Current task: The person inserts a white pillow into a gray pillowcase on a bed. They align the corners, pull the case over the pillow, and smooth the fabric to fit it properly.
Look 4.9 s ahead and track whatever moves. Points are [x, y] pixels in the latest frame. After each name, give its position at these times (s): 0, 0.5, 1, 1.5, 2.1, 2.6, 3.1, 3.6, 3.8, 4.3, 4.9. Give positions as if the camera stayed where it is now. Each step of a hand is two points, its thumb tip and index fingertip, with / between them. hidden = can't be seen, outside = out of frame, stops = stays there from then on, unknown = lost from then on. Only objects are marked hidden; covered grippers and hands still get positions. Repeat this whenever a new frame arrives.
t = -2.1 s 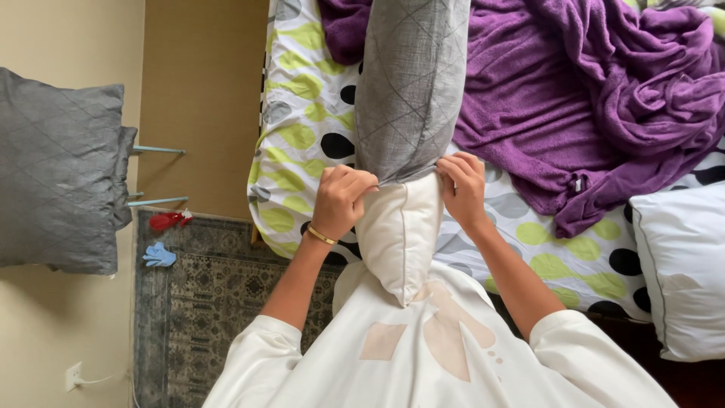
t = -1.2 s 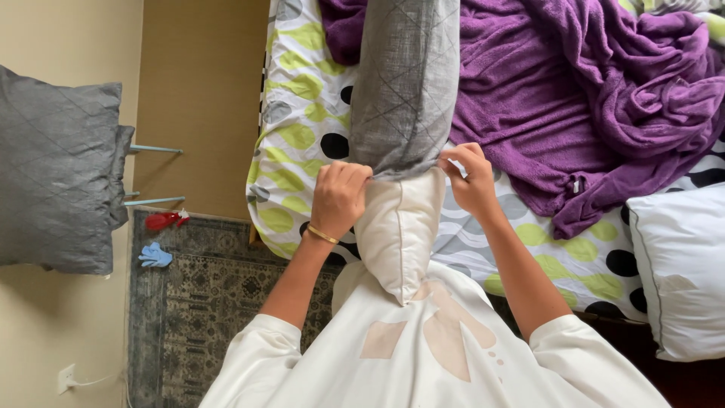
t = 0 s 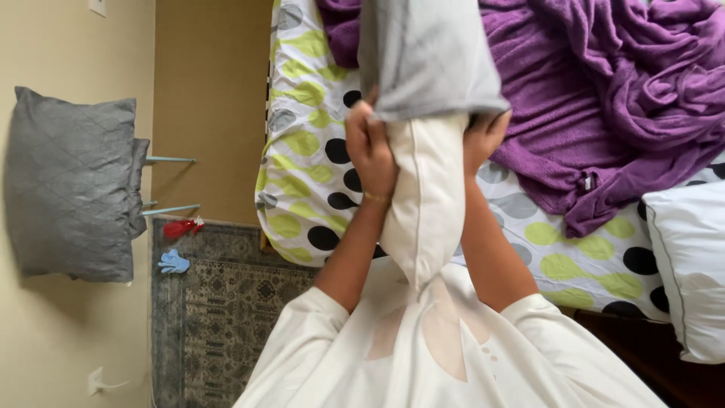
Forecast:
gray pillowcase: [428, 57] [436, 61] [431, 64] [438, 74] [436, 83] [442, 85] [450, 99] [449, 93] [447, 96] [439, 96] [410, 83]
cream white pillow: [426, 193] [419, 179] [424, 177] [422, 197] [417, 213] [416, 216] [417, 225] [421, 224] [414, 228] [400, 216] [420, 212]
left hand: [375, 116]/[377, 110] [356, 144]/[361, 146] [379, 130]/[390, 125] [375, 159]/[382, 160] [375, 183]/[379, 183] [377, 174]/[378, 172] [372, 177]/[373, 178] [383, 189]/[384, 182] [434, 201]/[440, 183] [458, 199]/[467, 179] [392, 158]/[381, 133]
right hand: [485, 106]/[481, 102] [429, 124]/[433, 133] [469, 140]/[468, 117] [478, 151]/[469, 144] [477, 167]/[468, 157] [465, 197]/[461, 197] [467, 209]/[459, 209] [467, 203]/[463, 205] [458, 205]/[457, 205] [462, 199]/[466, 192] [388, 213]/[402, 205]

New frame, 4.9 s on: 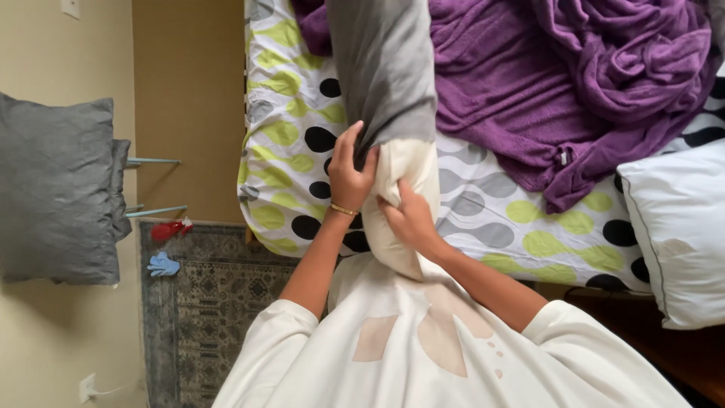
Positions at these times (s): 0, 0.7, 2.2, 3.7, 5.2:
gray pillowcase: [387, 68] [373, 72] [405, 107] [401, 49] [405, 73]
cream white pillow: [406, 198] [398, 207] [411, 252] [401, 144] [407, 176]
left hand: [375, 146]/[361, 121] [385, 148]/[388, 139] [402, 243]/[405, 242] [332, 76]/[323, 68] [341, 137]/[350, 137]
right hand: [374, 202]/[388, 193] [439, 126]/[423, 122] [433, 200]/[436, 207] [392, 90]/[382, 82] [461, 143]/[455, 145]

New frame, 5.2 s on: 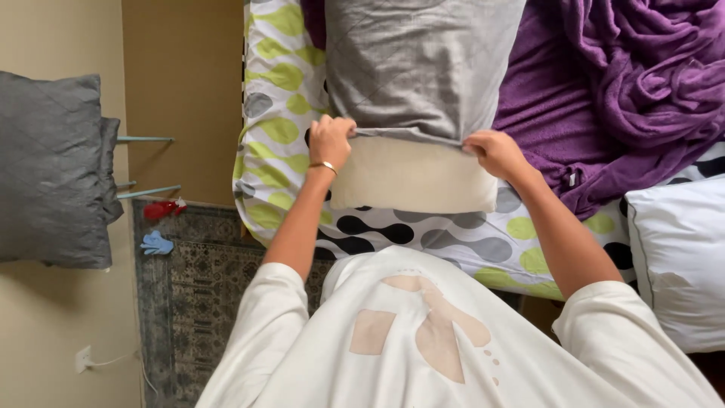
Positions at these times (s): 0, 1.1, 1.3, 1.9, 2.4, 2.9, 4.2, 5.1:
gray pillowcase: [419, 66] [423, 67] [434, 65] [424, 48] [392, 55] [380, 63] [372, 105] [378, 109]
cream white pillow: [412, 176] [429, 183] [417, 186] [432, 171] [400, 204] [389, 216] [385, 259] [390, 264]
left hand: [346, 129]/[355, 130] [366, 166]/[373, 166] [356, 144]/[364, 146] [409, 154]/[405, 121] [369, 145]/[362, 106] [380, 154]/[384, 142] [368, 222]/[378, 214] [373, 250]/[374, 241]
right hand: [472, 146]/[465, 148] [480, 131]/[475, 136] [466, 168]/[466, 169] [473, 149]/[486, 135] [382, 184]/[393, 178] [417, 153]/[427, 128] [421, 228]/[423, 232] [405, 236]/[410, 243]

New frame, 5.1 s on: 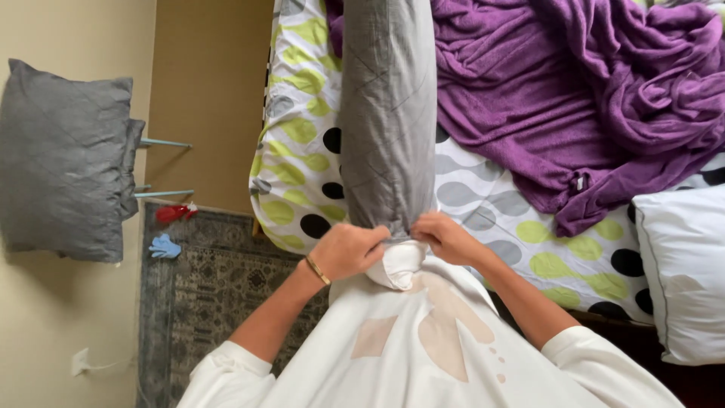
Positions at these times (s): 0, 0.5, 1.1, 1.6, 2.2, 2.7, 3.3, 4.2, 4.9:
gray pillowcase: [390, 113] [395, 106] [460, 50] [463, 55] [464, 59] [463, 70] [452, 78] [454, 79] [451, 90]
cream white pillow: [398, 262] [387, 247] [421, 188] [429, 171] [432, 186] [433, 203] [422, 206] [421, 206] [415, 213]
left hand: [381, 247]/[383, 238] [389, 128]/[342, 117] [366, 20]/[361, 15] [396, 130]/[393, 108] [398, 147]/[406, 150] [401, 183]/[402, 183] [388, 164]/[397, 163] [379, 146]/[366, 138] [357, 145]/[352, 166]
right hand: [413, 234]/[417, 242] [433, 196]/[421, 171] [419, 106]/[424, 80] [456, 131]/[453, 106] [495, 150]/[484, 139] [489, 163]/[479, 151] [468, 205]/[461, 195] [498, 201]/[495, 200] [505, 176]/[501, 192]

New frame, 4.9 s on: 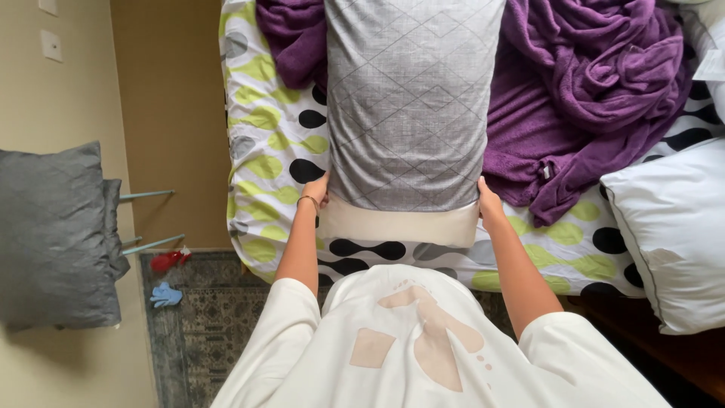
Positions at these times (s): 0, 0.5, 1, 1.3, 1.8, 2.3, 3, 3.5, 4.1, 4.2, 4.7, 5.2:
gray pillowcase: [410, 102] [408, 114] [413, 102] [417, 88] [398, 91] [386, 93] [358, 102] [373, 112] [372, 118] [366, 119] [365, 123] [364, 128]
cream white pillow: [400, 226] [401, 227] [409, 228] [417, 220] [397, 224] [393, 217] [372, 223] [379, 233] [387, 234] stops
left hand: [331, 170]/[330, 190] [326, 193]/[319, 199] [348, 165]/[337, 156] [372, 157]/[350, 144] [365, 154]/[355, 147] [367, 198]/[347, 151] [309, 204]/[301, 182] [306, 215]/[310, 196] [321, 226]/[324, 215] [327, 236]/[332, 229] [323, 234]/[327, 226] [332, 225]/[335, 212]
right hand: [479, 175]/[480, 190] [475, 189]/[477, 194] [481, 169]/[483, 166] [449, 166]/[464, 145] [361, 181]/[372, 170] [402, 167]/[395, 161] [374, 195]/[373, 184] [372, 213]/[374, 216] [383, 212]/[386, 216] [380, 201]/[382, 205] [398, 207]/[385, 200] [441, 195]/[436, 199]

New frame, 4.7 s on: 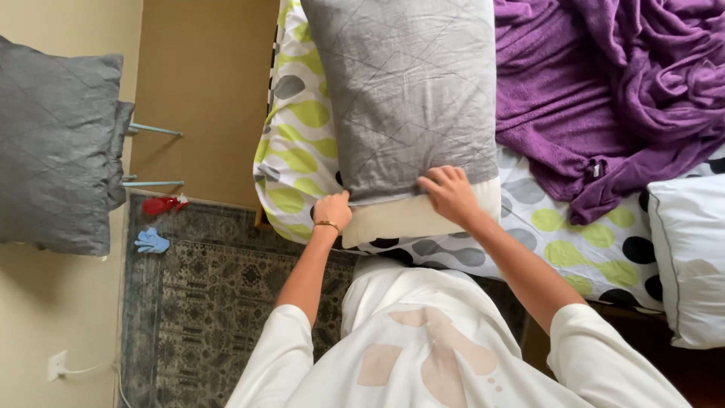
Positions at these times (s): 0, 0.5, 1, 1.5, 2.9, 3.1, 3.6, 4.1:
gray pillowcase: [410, 96] [409, 101] [408, 98] [407, 101] [428, 77] [383, 77] [450, 68] [529, 74]
cream white pillow: [413, 216] [417, 216] [415, 218] [417, 222] [471, 211] [450, 213] [428, 209] [450, 220]
left hand: [341, 204]/[345, 198] [355, 197]/[360, 184] [352, 212]/[363, 207] [353, 215]/[360, 211] [392, 172]/[399, 150] [391, 155]/[394, 145] [398, 128]/[393, 116] [429, 169]/[427, 152]
right hand: [428, 190]/[418, 180] [475, 186]/[469, 189] [473, 186]/[464, 182] [469, 185]/[458, 181] [428, 165]/[420, 176] [398, 197]/[391, 208] [408, 164]/[397, 171] [473, 164]/[467, 172]

